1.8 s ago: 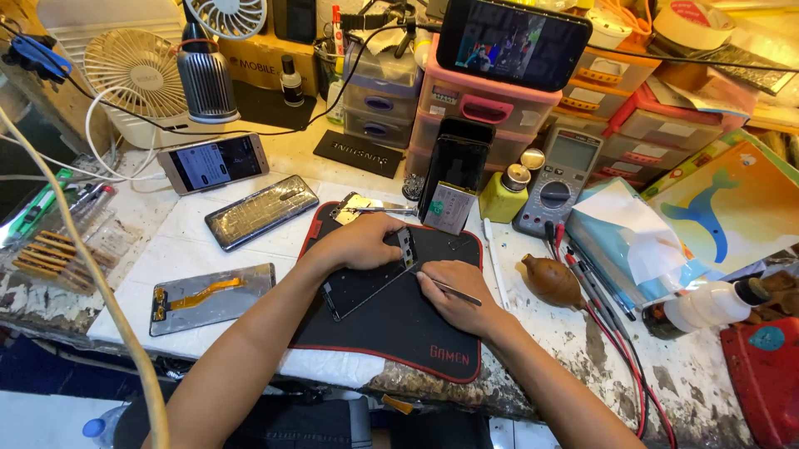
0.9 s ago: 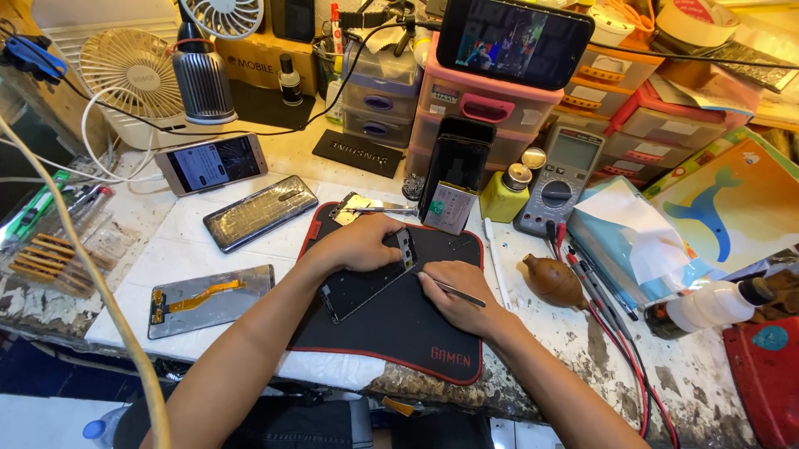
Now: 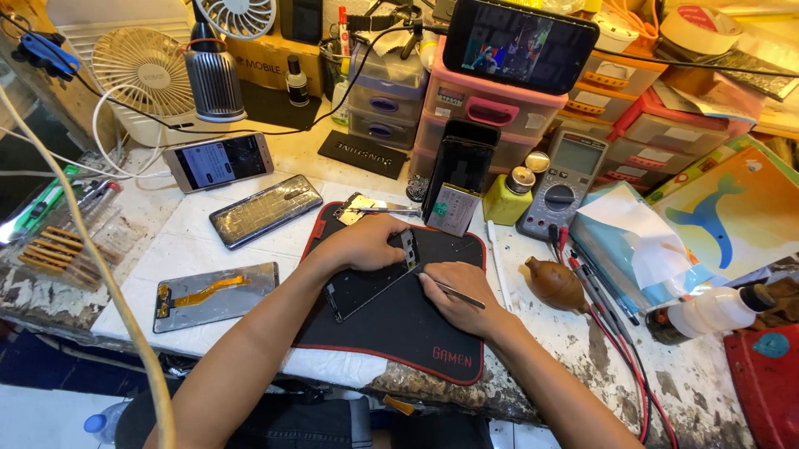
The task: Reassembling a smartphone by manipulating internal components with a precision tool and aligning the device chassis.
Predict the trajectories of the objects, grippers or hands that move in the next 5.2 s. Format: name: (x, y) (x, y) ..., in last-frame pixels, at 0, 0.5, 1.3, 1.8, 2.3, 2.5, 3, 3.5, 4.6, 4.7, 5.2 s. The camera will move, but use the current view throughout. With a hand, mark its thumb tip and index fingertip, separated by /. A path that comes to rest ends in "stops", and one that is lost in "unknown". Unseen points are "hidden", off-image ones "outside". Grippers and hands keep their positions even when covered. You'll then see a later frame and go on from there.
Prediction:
black smartphone chassis: (371, 274) (372, 275) (372, 273) (373, 274) (372, 275) (372, 275) (374, 276) (373, 275) (370, 275) (371, 274) (384, 246)
left hand: (406, 254)/(412, 246) (407, 253)/(414, 246) (406, 253)/(408, 247) (409, 254)/(412, 241) (408, 253)/(415, 242) (407, 253)/(413, 243) (407, 254)/(412, 246) (407, 253)/(414, 242) (406, 253)/(409, 248) (404, 249)/(411, 243) (406, 217)/(417, 197)
right hand: (420, 275)/(438, 293) (417, 275)/(435, 292) (424, 267)/(442, 285) (419, 268)/(442, 291) (422, 266)/(442, 283) (421, 266)/(441, 284) (418, 269)/(437, 290) (423, 266)/(439, 286) (422, 267)/(438, 287) (427, 257)/(442, 284) (429, 262)/(445, 288)

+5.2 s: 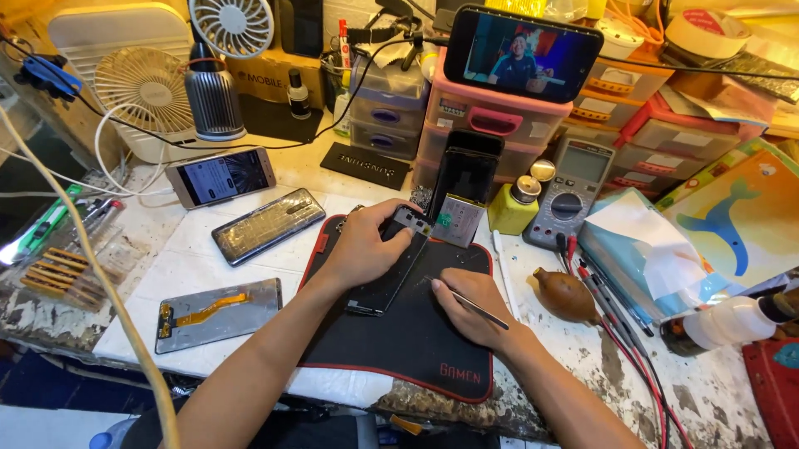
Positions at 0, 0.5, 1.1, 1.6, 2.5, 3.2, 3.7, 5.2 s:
black smartphone chassis: (387, 262) (387, 262) (384, 276) (368, 293) (374, 300) (375, 300) (374, 298) (369, 295)
left hand: (408, 232)/(419, 211) (406, 234)/(417, 212) (407, 242)/(416, 229) (407, 271)/(410, 267) (412, 276)/(414, 254) (410, 276)/(410, 254) (410, 277)/(411, 257) (406, 276)/(415, 266)
right hand: (433, 277)/(450, 303) (443, 271)/(450, 290) (439, 272)/(440, 289) (430, 286)/(443, 301) stops

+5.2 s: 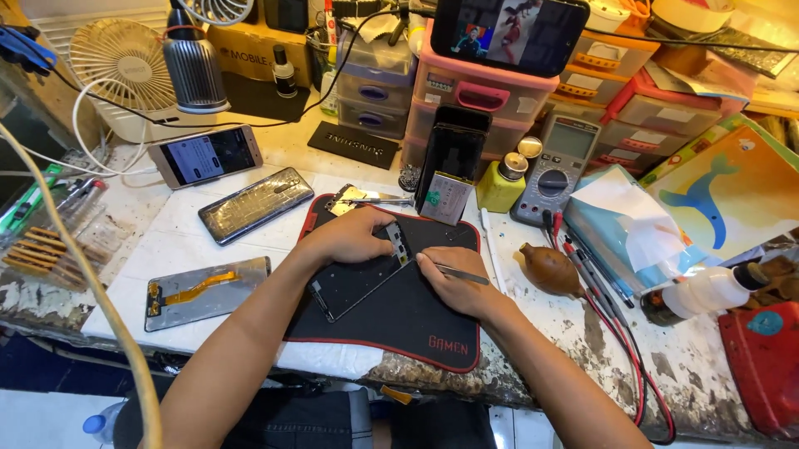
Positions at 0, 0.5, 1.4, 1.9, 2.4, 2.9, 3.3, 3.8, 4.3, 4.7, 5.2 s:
black smartphone chassis: (358, 271) (359, 272) (361, 274) (360, 272) (360, 271) (361, 272) (361, 273) (416, 257) (416, 262) (400, 262) (357, 275)
metal precision tweezers: (454, 271) (447, 272) (452, 270) (448, 272) (453, 273) (453, 272) (451, 272) (499, 286) (484, 311) (482, 288) (453, 293)
left hand: (395, 251)/(404, 242) (396, 249)/(399, 243) (399, 247)/(398, 242) (400, 248)/(398, 241) (398, 246)/(400, 241) (398, 248)/(399, 243) (397, 250)/(400, 241) (415, 230)/(430, 221) (413, 244)/(426, 237) (417, 225)/(427, 213) (395, 251)/(398, 239)
right hand: (417, 249)/(436, 278) (415, 253)/(435, 278) (416, 249)/(434, 276) (414, 251)/(432, 277) (419, 252)/(434, 280) (416, 250)/(434, 277) (415, 251)/(433, 280) (478, 251)/(445, 256) (463, 284)/(435, 272) (463, 241)/(440, 251) (415, 271)/(434, 287)

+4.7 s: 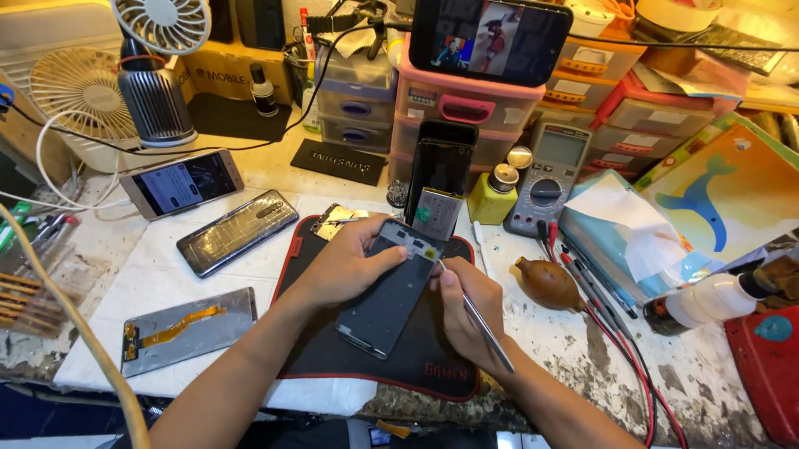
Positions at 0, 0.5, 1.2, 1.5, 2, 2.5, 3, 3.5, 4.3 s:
black smartphone chassis: (388, 288) (345, 301) stops
metal precision tweezers: (476, 314) (447, 317) (457, 316) (459, 313) (457, 307) (467, 299) (457, 296) (453, 314) (439, 318)
left hand: (404, 248)/(415, 235) (384, 275)/(387, 260) (382, 274)/(389, 262) (382, 275)/(387, 261) (383, 276)/(391, 258) (386, 277)/(391, 254) (385, 275)/(391, 253) (383, 276)/(387, 259) (386, 279)/(386, 250)
right hand: (453, 266)/(430, 276) (406, 296)/(427, 311) (417, 286)/(426, 300) (422, 284)/(428, 297) (418, 282)/(428, 297) (423, 276)/(429, 303) (424, 272)/(441, 301) (415, 296)/(422, 307) (409, 298)/(423, 306)

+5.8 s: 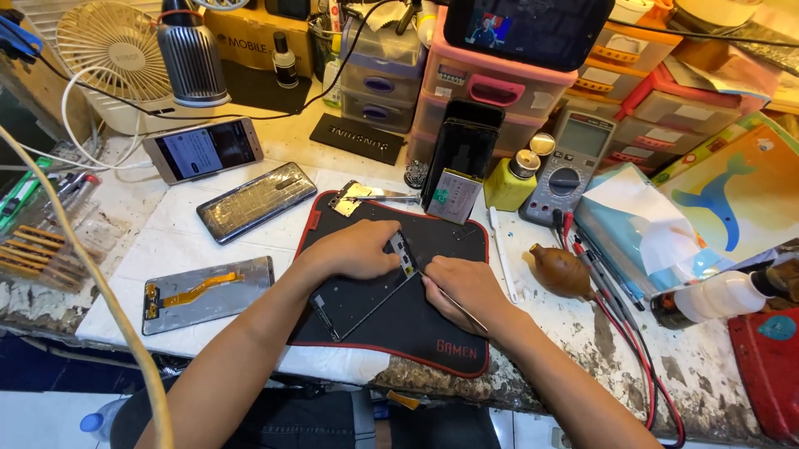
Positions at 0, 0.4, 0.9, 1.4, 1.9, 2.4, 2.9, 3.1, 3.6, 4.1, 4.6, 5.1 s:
metal precision tweezers: (454, 302) (453, 301) (455, 299) (455, 298) (446, 307) (445, 308) (452, 297) (445, 303) (447, 304) (441, 312) (454, 297) (454, 297)

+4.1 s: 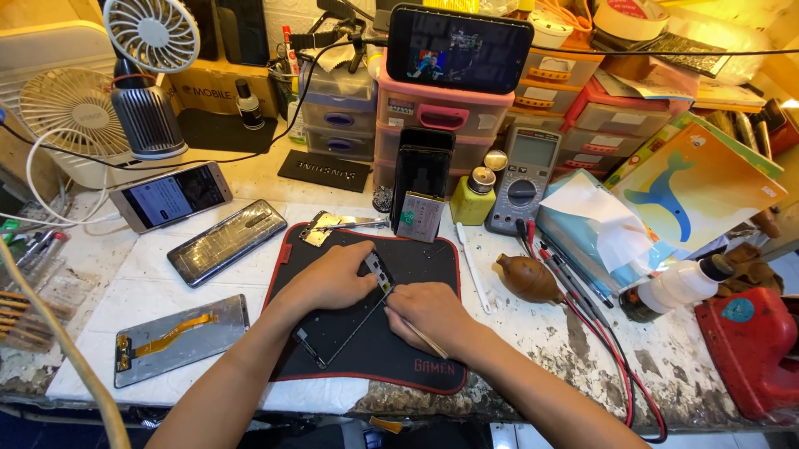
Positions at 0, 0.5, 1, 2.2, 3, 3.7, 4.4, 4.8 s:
metal precision tweezers: (417, 331) (428, 314) (428, 314) (429, 309) (425, 318) (430, 311) stops
right hand: (386, 309)/(401, 319) (395, 297)/(410, 307) (397, 293)/(411, 304) (395, 296)/(407, 303) (390, 303)/(403, 311) (393, 300)/(407, 307) (394, 294)/(411, 302) (391, 300)/(408, 311)

